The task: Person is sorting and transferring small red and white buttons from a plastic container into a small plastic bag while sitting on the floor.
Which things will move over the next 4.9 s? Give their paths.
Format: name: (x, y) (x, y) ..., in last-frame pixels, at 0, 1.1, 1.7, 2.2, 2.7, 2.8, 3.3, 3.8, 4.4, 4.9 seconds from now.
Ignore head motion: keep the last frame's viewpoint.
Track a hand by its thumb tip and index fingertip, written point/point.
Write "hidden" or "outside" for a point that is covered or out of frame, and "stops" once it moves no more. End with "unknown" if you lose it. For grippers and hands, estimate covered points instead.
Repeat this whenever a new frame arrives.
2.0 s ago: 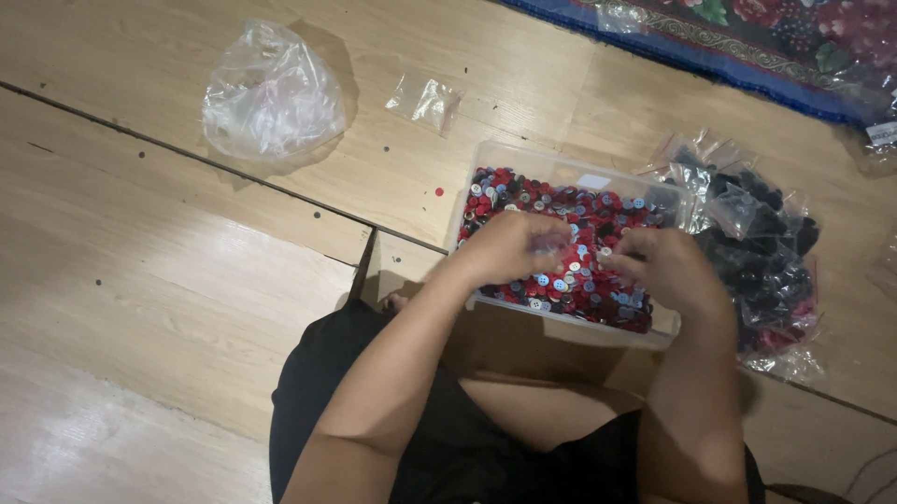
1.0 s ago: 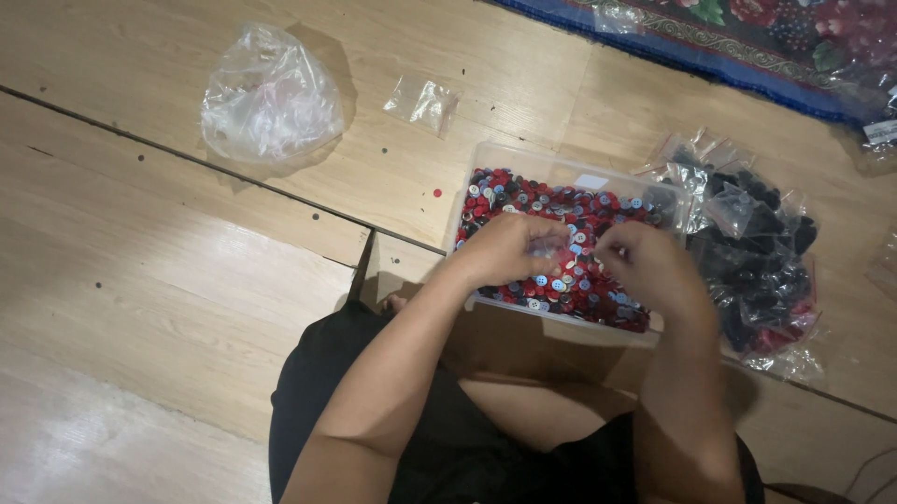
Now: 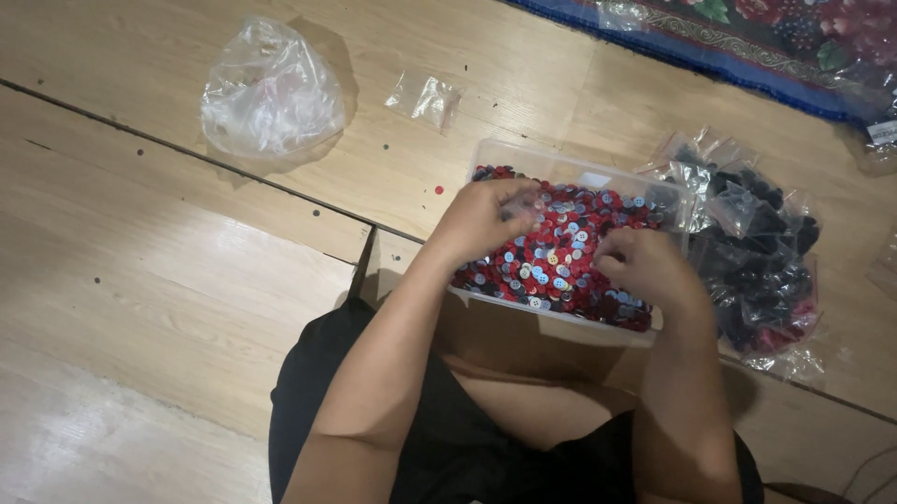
small clear plastic zip bag: (526, 207) (530, 219) (538, 226) (556, 250) (544, 229) (529, 211) (522, 208) (552, 248) (530, 208) (528, 218)
left hand: (530, 225)/(536, 190) (539, 239)/(548, 203) (543, 249)/(553, 213) (559, 274)/(575, 237) (548, 257)/(561, 218) (538, 231)/(545, 195) (528, 228)/(539, 192) (552, 272)/(567, 238) (536, 230)/(546, 194) (535, 237)/(545, 204)
right hand: (602, 265)/(596, 260) (600, 271)/(595, 260) (583, 269)/(580, 262) (601, 248)/(596, 238) (588, 236)/(581, 235) (581, 247)/(576, 248) (595, 262)/(582, 263) (585, 244)/(580, 236) (550, 262)/(549, 254) (565, 258)/(559, 255)

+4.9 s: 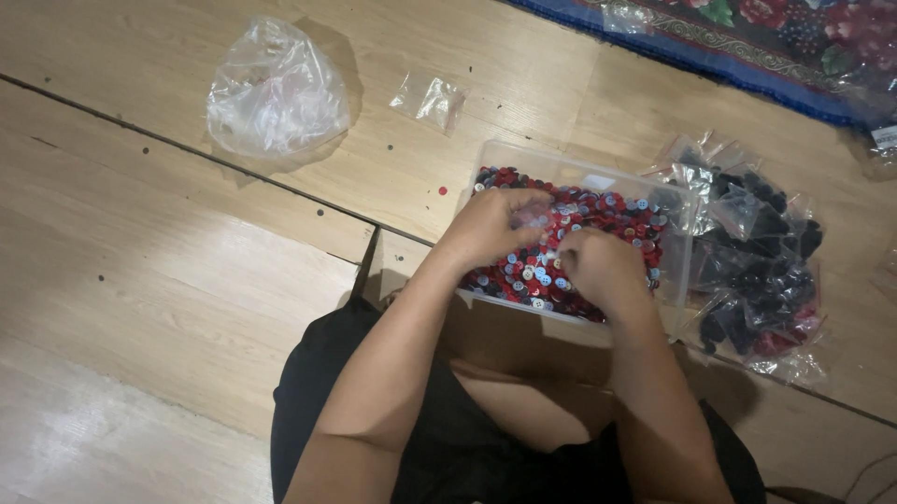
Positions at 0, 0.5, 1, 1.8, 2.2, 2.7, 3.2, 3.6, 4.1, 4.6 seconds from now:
small clear plastic zip bag: (531, 218) (541, 226) (529, 215) (534, 224) (547, 238) (564, 257) (546, 230) (545, 238) (550, 241) (562, 249)
left hand: (538, 238)/(548, 204) (546, 250)/(558, 215) (535, 237)/(548, 200) (541, 242)/(550, 210) (551, 262)/(560, 226) (569, 281)/(581, 247) (553, 253)/(563, 216) (555, 260)/(564, 224) (556, 261)/(565, 226) (557, 274)/(570, 235)
right hand: (568, 259)/(562, 256) (577, 225)/(565, 216) (594, 264)/(588, 257) (587, 265)/(590, 254) (624, 251)/(622, 244) (628, 275)/(618, 268) (611, 267)/(607, 261) (612, 261)/(617, 251) (618, 247)/(615, 234) (590, 254)/(581, 240)

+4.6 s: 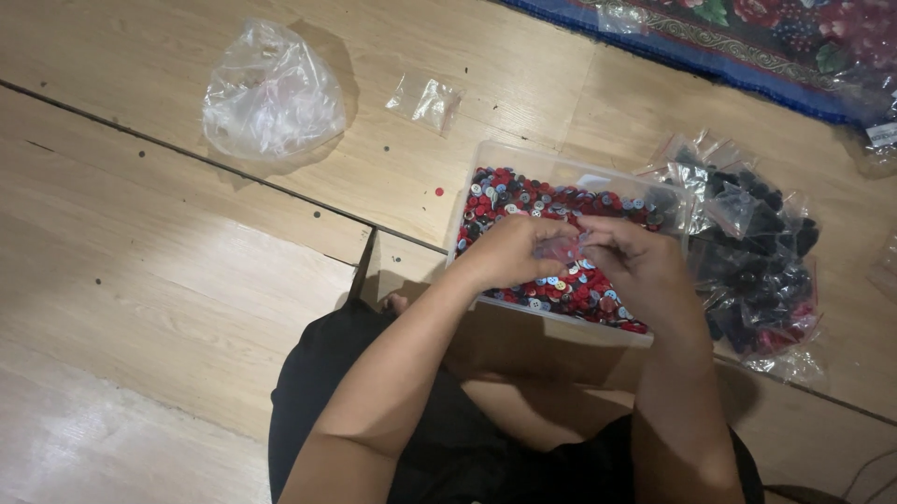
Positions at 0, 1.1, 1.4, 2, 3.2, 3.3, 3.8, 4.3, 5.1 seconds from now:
small clear plastic zip bag: (562, 249) (550, 241) (547, 237) (547, 233) (547, 236) (548, 237) (535, 224) (541, 226) (543, 232)
left hand: (557, 273)/(571, 235) (554, 264)/(567, 231) (555, 264)/(561, 227) (550, 255)/(560, 224) (549, 259)/(563, 227) (552, 259)/(562, 226) (543, 242)/(550, 209) (543, 243)/(553, 216) (548, 252)/(557, 220)
right hand: (590, 254)/(581, 239) (597, 239)/(588, 229) (602, 231)/(592, 225) (585, 251)/(585, 246) (572, 235)/(568, 228) (564, 235)/(557, 230) (602, 255)/(585, 229) (570, 252)/(570, 247) (574, 224)/(568, 223)

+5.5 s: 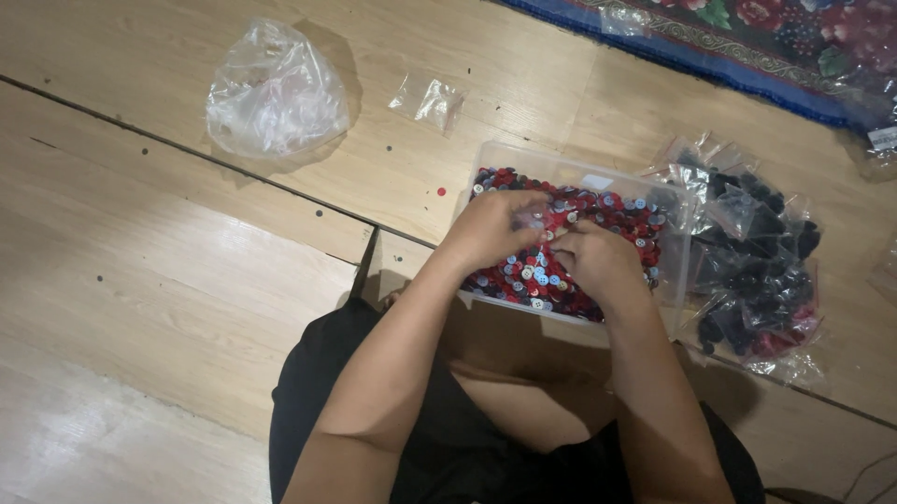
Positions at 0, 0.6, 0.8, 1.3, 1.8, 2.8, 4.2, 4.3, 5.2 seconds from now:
small clear plastic zip bag: (531, 218) (528, 221) (535, 227) (541, 228) (530, 211) (554, 246) (538, 214) (536, 214) (540, 225)
left hand: (536, 238)/(545, 205) (535, 241)/(542, 206) (542, 248)/(548, 213) (545, 250)/(558, 217) (538, 232)/(551, 198) (554, 269)/(568, 235) (545, 229)/(553, 200) (543, 230)/(553, 201) (544, 244)/(555, 213)
right hand: (560, 253)/(557, 250) (571, 250)/(570, 243) (586, 234)/(582, 227) (609, 277)/(606, 259) (592, 236)/(590, 204) (589, 250)/(582, 243) (580, 265)/(573, 265) (586, 270)/(581, 265) (592, 271)/(590, 270)

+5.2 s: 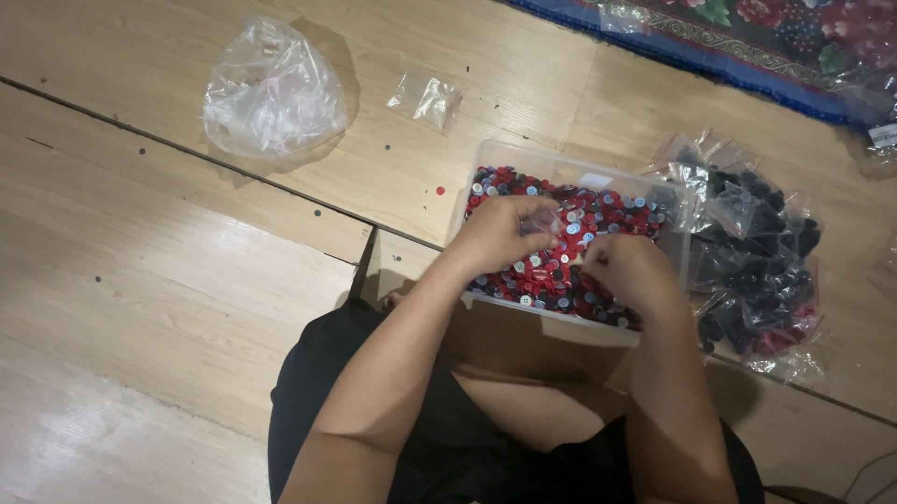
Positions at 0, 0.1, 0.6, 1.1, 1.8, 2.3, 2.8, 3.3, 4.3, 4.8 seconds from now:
small clear plastic zip bag: (540, 224) (542, 227) (530, 211) (531, 218) (532, 219) (535, 223) (549, 237) (527, 205) (522, 194) (526, 202)
left hand: (544, 244)/(555, 213) (547, 251)/(559, 217) (536, 233)/(546, 200) (539, 237)/(550, 205) (539, 239)/(548, 206) (541, 243)/(550, 212) (550, 262)/(565, 225) (535, 223)/(541, 187) (532, 211)/(537, 178) (534, 219)/(539, 185)
right hand: (592, 270)/(590, 270) (594, 260)/(591, 259) (561, 248)/(558, 245) (578, 259)/(569, 247) (574, 251)/(570, 244) (578, 255)/(576, 248) (580, 237)/(571, 228) (564, 262)/(562, 260) (513, 291)/(491, 279) (618, 269)/(591, 266)

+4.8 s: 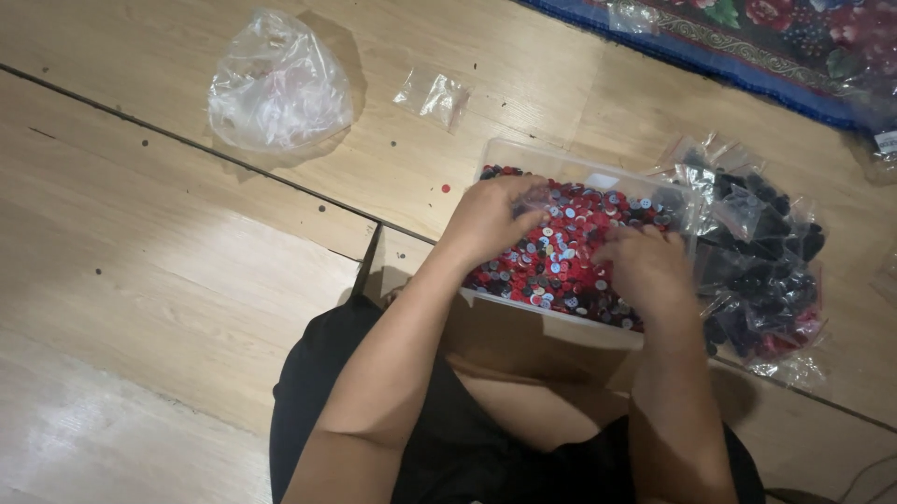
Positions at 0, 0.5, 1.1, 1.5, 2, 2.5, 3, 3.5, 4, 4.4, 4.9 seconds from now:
small clear plastic zip bag: (531, 200) (539, 210) (558, 242) (530, 200) (540, 216) (552, 231) (541, 204) (541, 222) (546, 232) (547, 236) (556, 240)
left hand: (539, 217)/(545, 184) (543, 228)/(550, 194) (559, 267)/(574, 236) (540, 220)/(549, 187) (541, 238)/(553, 204) (554, 252)/(570, 219) (536, 183)/(547, 166) (549, 237)/(552, 208) (548, 249)/(557, 217) (558, 245)/(565, 216) (551, 226)/(560, 221)
right hand: (621, 268)/(594, 265) (564, 268)/(560, 269) (589, 250)/(585, 245) (557, 257)/(554, 251) (577, 250)/(578, 245) (582, 233)/(574, 226) (572, 248)/(568, 241) (570, 245)/(569, 237) (581, 223)/(578, 222) (561, 234)/(561, 230) (583, 230)/(577, 235)

